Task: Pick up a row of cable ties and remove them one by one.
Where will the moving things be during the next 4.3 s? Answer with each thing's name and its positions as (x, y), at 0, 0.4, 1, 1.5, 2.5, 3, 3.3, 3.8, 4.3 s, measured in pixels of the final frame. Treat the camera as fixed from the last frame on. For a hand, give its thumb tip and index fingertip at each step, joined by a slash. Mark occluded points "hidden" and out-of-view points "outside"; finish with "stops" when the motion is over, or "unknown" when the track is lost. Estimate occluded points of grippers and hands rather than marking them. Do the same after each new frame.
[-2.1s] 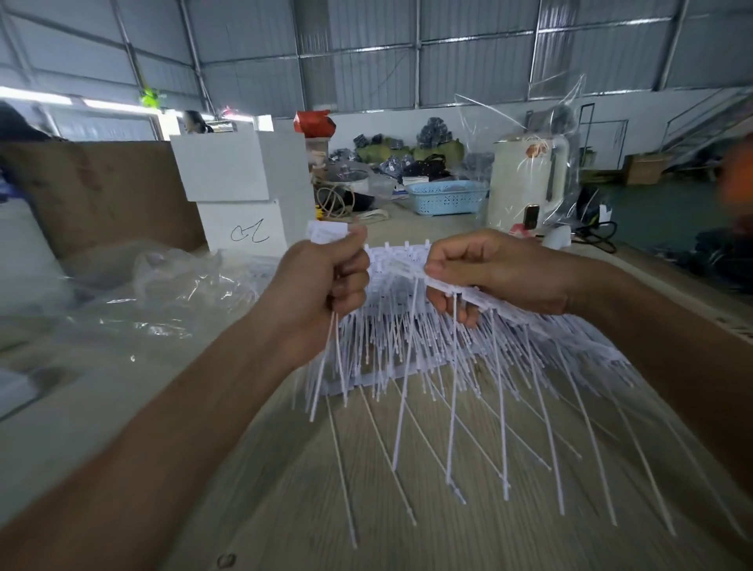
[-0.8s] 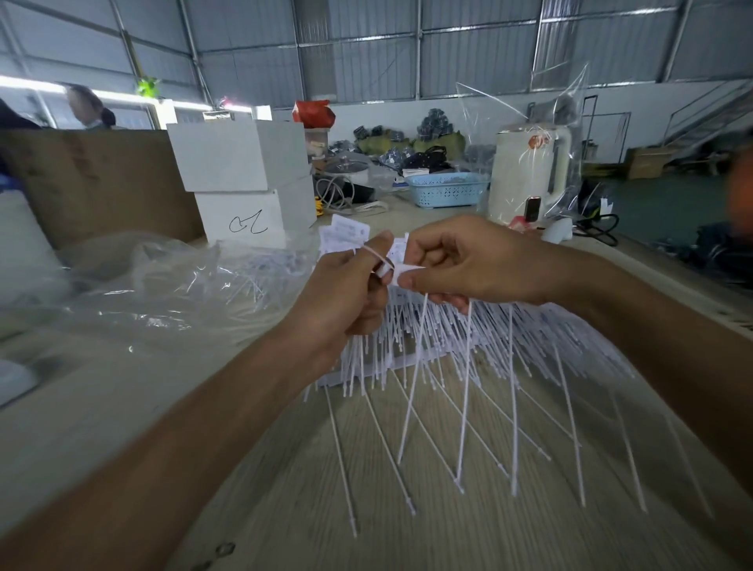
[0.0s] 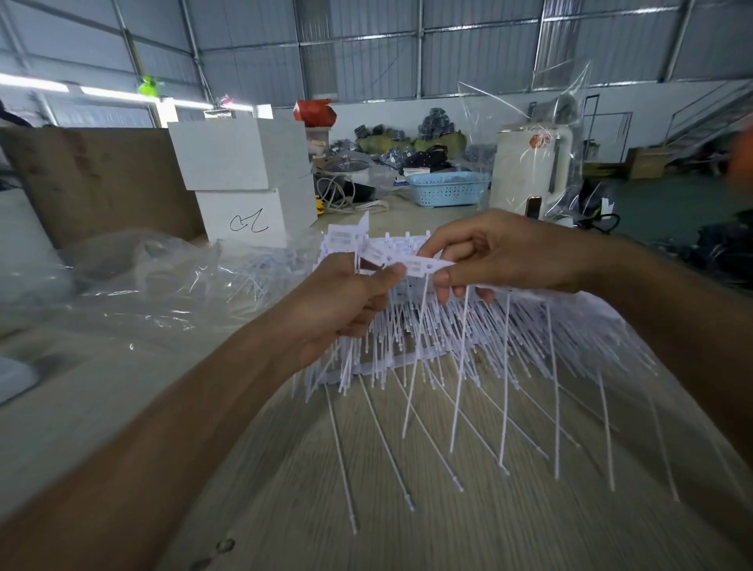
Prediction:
row of white cable ties: (524, 304) (529, 311) (526, 321) (517, 308) (541, 285) (507, 288) (490, 298) (489, 306) (502, 305)
bunch of loose white cable ties: (351, 245) (324, 215) (365, 237) (366, 240) (367, 238) (353, 220) (352, 210) (354, 217) (364, 216)
left hand: (401, 263)/(392, 286) (372, 224)/(390, 247) (417, 247)/(421, 260) (405, 237)/(391, 278) (380, 251)/(387, 274) (391, 230)/(412, 248) (392, 211)/(427, 230) (396, 214)/(400, 251) (398, 246)/(397, 249)
right hand: (436, 277)/(419, 272) (450, 288)/(433, 282) (438, 272)/(428, 291) (412, 282)/(432, 283) (472, 260)/(477, 280) (440, 258)/(440, 279) (430, 258)/(427, 268) (410, 271)/(420, 285) (421, 267)/(419, 271)

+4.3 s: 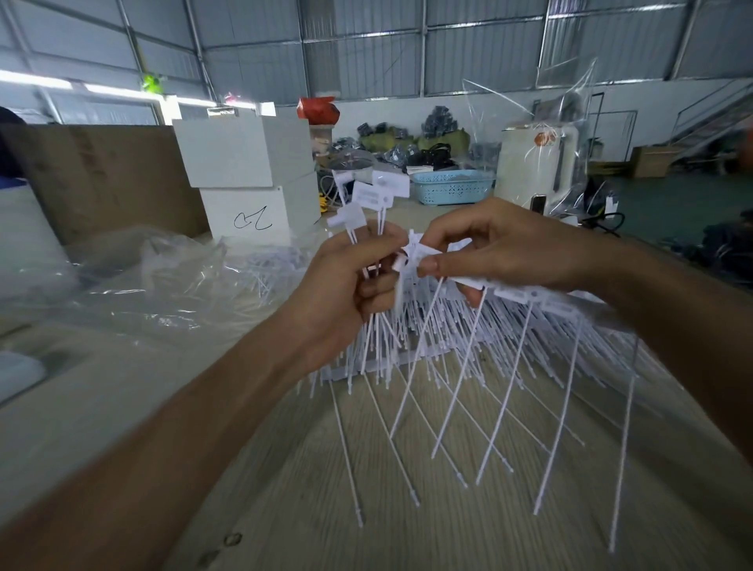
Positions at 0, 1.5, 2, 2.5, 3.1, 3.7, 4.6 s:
row of white cable ties: (506, 304) (516, 282) (494, 303) (483, 357) (489, 310) (511, 303) (527, 286)
bunch of loose white cable ties: (368, 214) (374, 230) (357, 214) (360, 213) (365, 222) (351, 217) (394, 237)
left hand: (402, 244)/(400, 248) (399, 245)/(399, 276) (417, 246)/(420, 236) (410, 240)/(409, 248) (404, 237)/(402, 253) (404, 250)/(401, 252) (419, 245)/(437, 288)
right hand: (425, 265)/(423, 270) (448, 223)/(437, 238) (436, 269)/(418, 258) (436, 272)/(426, 290) (417, 285)/(424, 294) (426, 260)/(426, 274) (433, 234)/(442, 234)

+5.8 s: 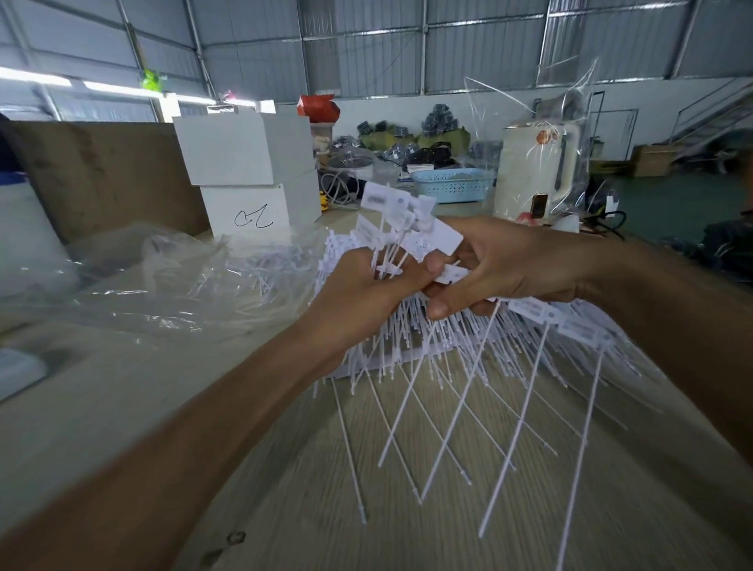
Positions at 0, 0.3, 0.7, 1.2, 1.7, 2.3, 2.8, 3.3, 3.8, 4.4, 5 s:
row of white cable ties: (515, 316) (479, 299) (482, 296) (477, 306) (482, 269) (426, 255) (433, 267) (430, 267) (477, 255) (507, 242) (461, 275)
bunch of loose white cable ties: (399, 233) (371, 208) (376, 207) (362, 212) (366, 207) (352, 206) (355, 213) (362, 211) (341, 207) (326, 202) (360, 186)
left hand: (438, 260)/(438, 276) (409, 237)/(407, 254) (420, 234)/(433, 239) (396, 225)/(390, 264) (400, 230)/(403, 253) (396, 235)/(381, 270) (396, 266)/(393, 274) (391, 253)/(400, 274) (371, 225)/(379, 246) (360, 218)/(388, 226) (420, 236)/(430, 239)
right hand: (433, 312)/(408, 269) (433, 293)/(400, 259) (440, 267)/(431, 298) (407, 275)/(423, 296) (423, 235)/(417, 220) (394, 261)/(383, 258) (396, 290)/(380, 282) (399, 281)/(378, 271) (441, 252)/(404, 194) (479, 228)/(448, 216) (431, 259)/(408, 257)

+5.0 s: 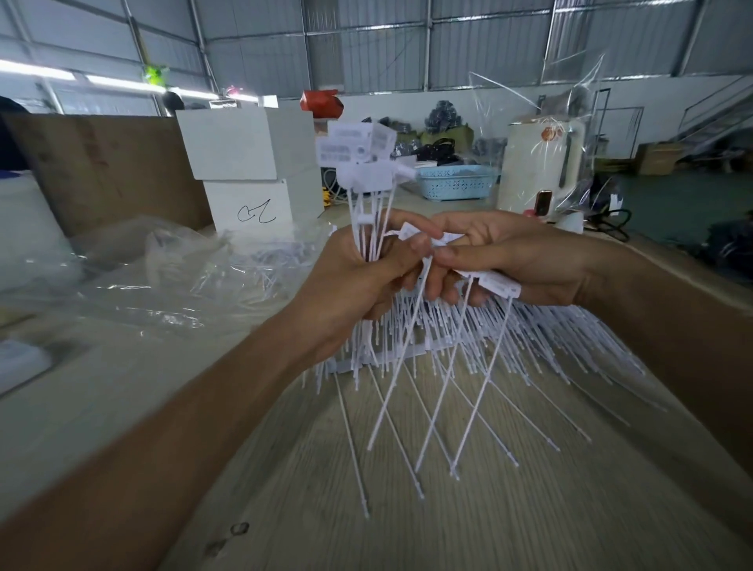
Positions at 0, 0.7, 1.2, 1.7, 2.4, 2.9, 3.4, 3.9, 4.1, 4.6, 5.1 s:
row of white cable ties: (465, 273) (435, 274) (431, 251) (451, 247) (453, 220) (444, 220) (445, 238) (423, 259) (415, 243) (437, 221) (478, 193)
bunch of loose white cable ties: (365, 182) (356, 186) (346, 181) (353, 181) (374, 200) (330, 165) (348, 165) (363, 177) (350, 169) (349, 162) (397, 189)
left hand: (425, 234)/(435, 236) (400, 229)/(402, 264) (391, 211)/(398, 233) (396, 222)/(410, 233) (407, 230)/(401, 278) (367, 193)/(370, 235) (418, 221)/(427, 215) (381, 213)/(393, 237) (372, 213)/(390, 250) (383, 202)/(397, 225) (423, 224)/(418, 280)
right hand: (435, 257)/(412, 255) (411, 255)/(422, 259) (423, 253)/(419, 253) (444, 243)/(448, 265) (444, 213)/(451, 232) (441, 221)/(450, 244) (443, 240)/(435, 255) (398, 248)/(405, 271) (390, 239)/(406, 266) (398, 222)/(420, 244) (436, 193)/(446, 211)

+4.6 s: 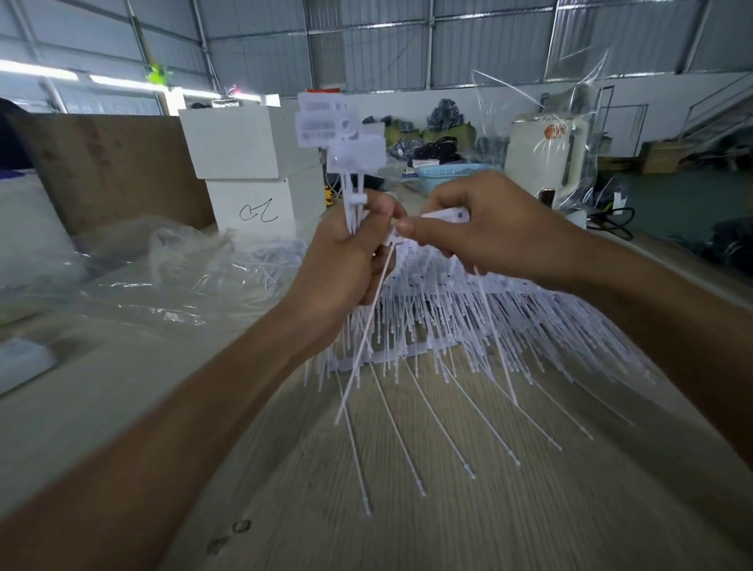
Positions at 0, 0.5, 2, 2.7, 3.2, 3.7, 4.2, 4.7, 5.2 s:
row of white cable ties: (438, 219) (480, 190) hidden hidden hidden hidden hidden hidden hidden
bunch of loose white cable ties: (349, 159) (398, 187) (150, 287) (208, 243) (217, 256) (201, 212) (234, 251) (255, 246) (285, 244)
clear plastic bag: (182, 273) (182, 273) (182, 273) (182, 273) (182, 273) (157, 257) (150, 264) (148, 250) (162, 271)
left hand: (384, 199)/(398, 223) (424, 221)/(419, 278) (136, 305)/(127, 328) (183, 268)/(190, 250) (182, 272)/(196, 270) (183, 240)/(194, 237) (194, 282)/(198, 286) (232, 247)/(224, 259) (278, 241)/(278, 238)
right hand: (399, 220)/(421, 242) (437, 190)/(447, 209) (420, 314)/(408, 295) (421, 316)/(406, 294) (416, 308)/(405, 290) (261, 250)/(261, 247) (247, 199)/(266, 225) (245, 203)/(263, 219) (256, 196)/(269, 213)

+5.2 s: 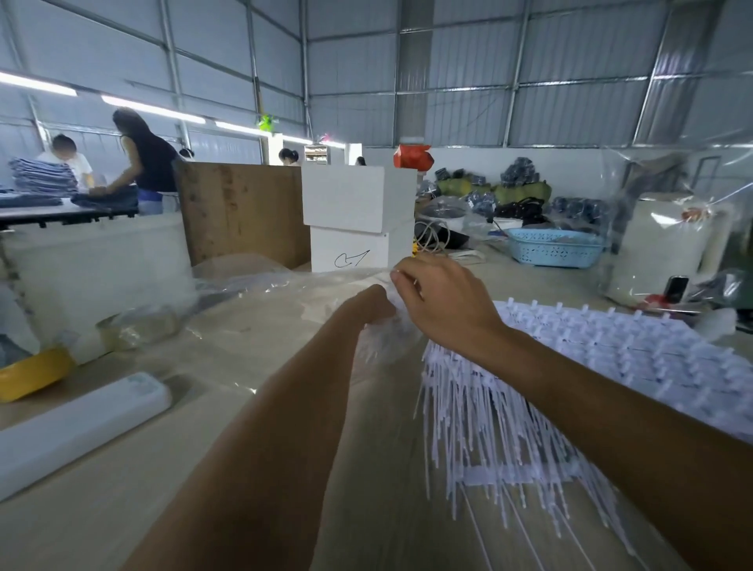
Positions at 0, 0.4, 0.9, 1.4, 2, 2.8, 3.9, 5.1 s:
bunch of loose white cable ties: (393, 306) (409, 322) stops
row of white cable ties: hidden hidden (583, 319) (589, 324) (618, 296) (574, 213) outside (585, 332)
left hand: (388, 302)/(385, 297) (368, 344)/(381, 357) (481, 295)/(473, 285) (456, 320)/(449, 331) (467, 268)/(472, 261) (452, 196)/(460, 180) (713, 200)/(674, 163) (615, 302)/(601, 334)
right hand: (399, 267)/(404, 284) (444, 347)/(436, 312) (689, 328)/(686, 307) outside/(747, 376) outside (743, 250)/(730, 222) outside (659, 330)/(648, 340)

